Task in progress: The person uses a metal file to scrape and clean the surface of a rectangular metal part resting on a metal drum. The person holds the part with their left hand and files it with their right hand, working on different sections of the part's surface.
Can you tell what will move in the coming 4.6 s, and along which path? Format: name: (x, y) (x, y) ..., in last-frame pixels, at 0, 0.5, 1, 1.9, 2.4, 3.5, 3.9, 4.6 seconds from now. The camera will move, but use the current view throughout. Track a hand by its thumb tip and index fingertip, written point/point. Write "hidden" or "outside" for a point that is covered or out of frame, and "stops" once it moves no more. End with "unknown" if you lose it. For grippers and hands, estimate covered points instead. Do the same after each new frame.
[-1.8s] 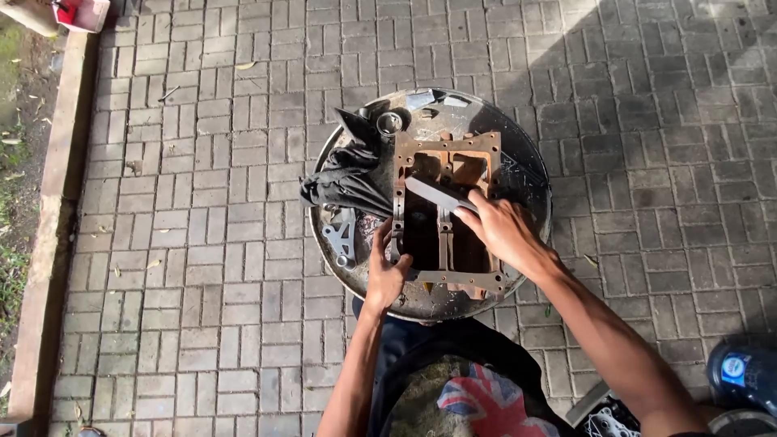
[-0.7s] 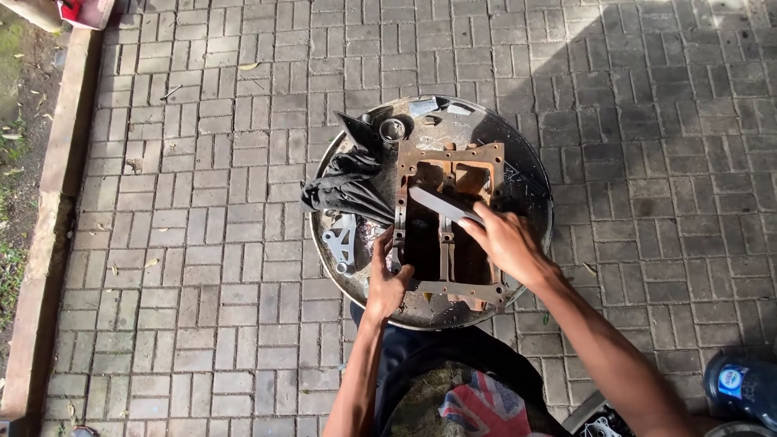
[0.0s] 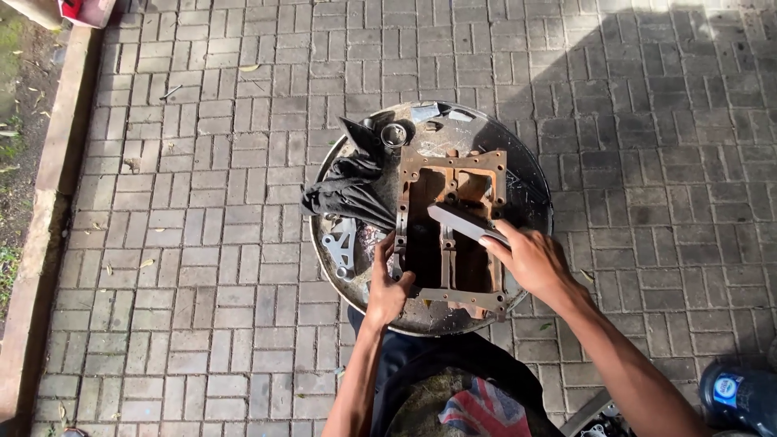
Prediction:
grey file-like wire brush: (469, 227) (451, 215) (442, 210) (452, 218) (476, 226) (449, 215) (459, 219) (477, 229)
left hand: (411, 279)/(395, 233) (411, 278)/(396, 234) (409, 276)/(396, 229) (410, 275)/(397, 230) (410, 276)/(397, 230) (355, 358)/(357, 352) (366, 302)/(367, 297) (415, 269)/(389, 231)
right hand: (483, 243)/(492, 233) (462, 234)/(469, 224) (452, 225)/(461, 217) (466, 229)/(472, 219) (491, 238)/(498, 232) (464, 229)/(474, 212) (473, 233)/(475, 228) (492, 241)/(489, 233)

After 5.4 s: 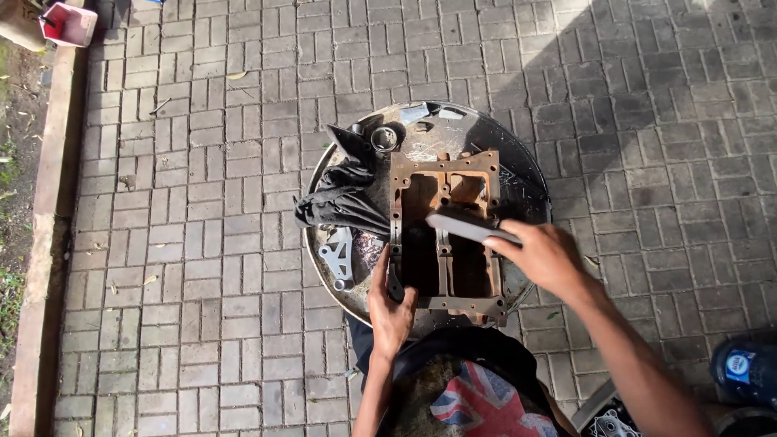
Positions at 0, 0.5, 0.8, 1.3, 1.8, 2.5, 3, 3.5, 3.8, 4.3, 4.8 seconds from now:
grey file-like wire brush: (470, 231) (463, 227) (461, 231) (455, 227) (437, 218) (444, 224) (437, 218) (449, 230) (435, 218) (441, 226) (458, 236)
right hand: (490, 244)/(497, 239) (490, 253)/(490, 235) (489, 246)/(464, 223) (472, 248)/(452, 224) (459, 238)/(441, 213) (468, 247)/(450, 221) (455, 239)/(438, 215) (472, 252)/(454, 224) (451, 239)/(434, 212) (463, 250)/(445, 223) (483, 261)/(465, 232)

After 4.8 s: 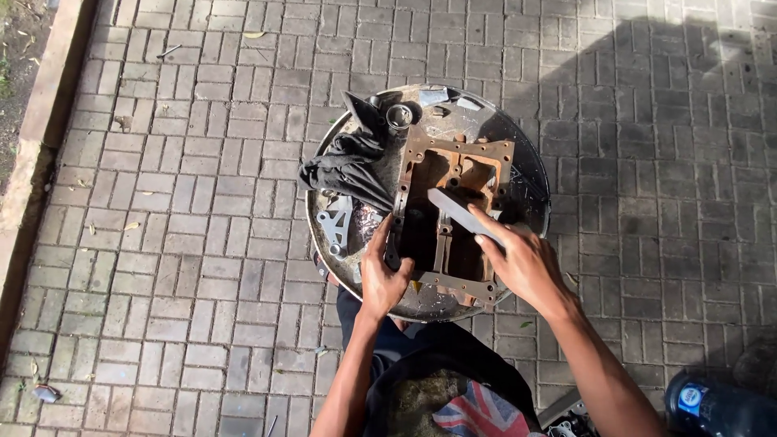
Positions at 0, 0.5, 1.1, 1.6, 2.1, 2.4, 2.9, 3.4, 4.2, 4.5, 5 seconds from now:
grey file-like wire brush: (464, 216) (462, 213) (447, 201) (504, 218) (443, 199) (466, 202) (510, 184) (449, 201) (487, 203) (473, 196) (472, 193)
right hand: (484, 243)/(470, 214) (478, 239)/(468, 209) (462, 225)/(451, 195) (532, 239)/(530, 220) (455, 209)/(469, 213) (483, 213)/(494, 207) (526, 198)/(530, 212) (459, 210)/(479, 222) (502, 235)/(504, 214) (475, 236)/(467, 196) (475, 232)/(463, 193)

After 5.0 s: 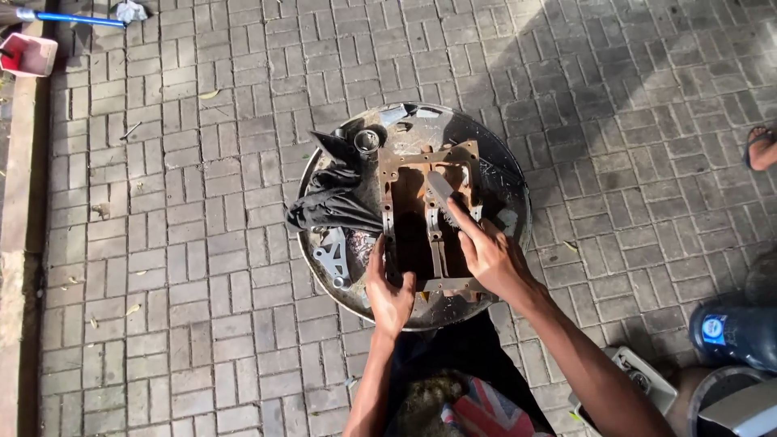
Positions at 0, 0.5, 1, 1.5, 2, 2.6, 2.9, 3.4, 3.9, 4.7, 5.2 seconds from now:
grey file-like wire brush: (450, 200) (442, 194) (448, 190) (437, 175) (423, 169) (433, 168) (435, 170) (432, 169) (425, 172) (456, 185) (448, 183)
right hand: (463, 235)/(442, 202) (451, 224)/(435, 193) (457, 220)/(439, 192) (456, 205)/(430, 178) (443, 195)/(415, 172) (455, 199)/(426, 172) (464, 202)/(438, 178) (448, 199)/(425, 170) (438, 203)/(416, 176) (474, 201)/(453, 177) (471, 196)/(438, 177)

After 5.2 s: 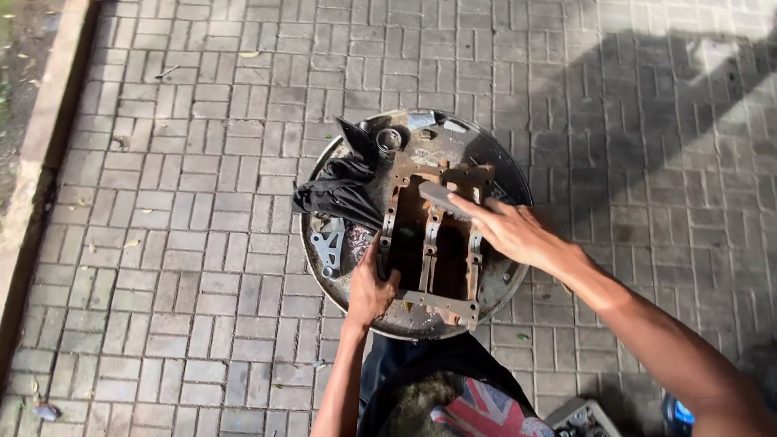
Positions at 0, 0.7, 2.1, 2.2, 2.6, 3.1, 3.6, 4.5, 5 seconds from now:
grey file-like wire brush: (455, 204) (436, 193) (425, 192) (441, 193) (425, 188) (430, 193) stops
right hand: (474, 222)/(447, 196) (458, 210)/(432, 192) (445, 202)/(418, 188) (465, 206)/(436, 190) (445, 202)/(419, 186) (443, 211)/(417, 196) (461, 206)/(434, 190) (461, 206)/(435, 192) (455, 204)/(430, 189)

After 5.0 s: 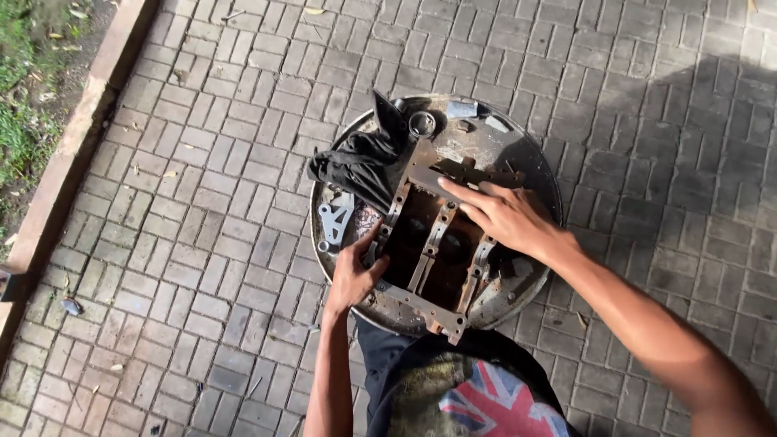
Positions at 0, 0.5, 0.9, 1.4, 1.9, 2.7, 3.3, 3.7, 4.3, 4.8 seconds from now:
grey file-like wire brush: (443, 188) (451, 188) (453, 191) (461, 184) (470, 195) (450, 184) (466, 188) (461, 186) (468, 197) (454, 187)
right hand: (465, 208)/(443, 186) (474, 215)/(452, 191) (469, 215)/(445, 188) (480, 211)/(458, 186) (495, 218)/(470, 192) (469, 209)/(449, 183) (488, 217)/(467, 191) (484, 211)/(461, 184) (488, 223)/(467, 193) (470, 215)/(452, 187)

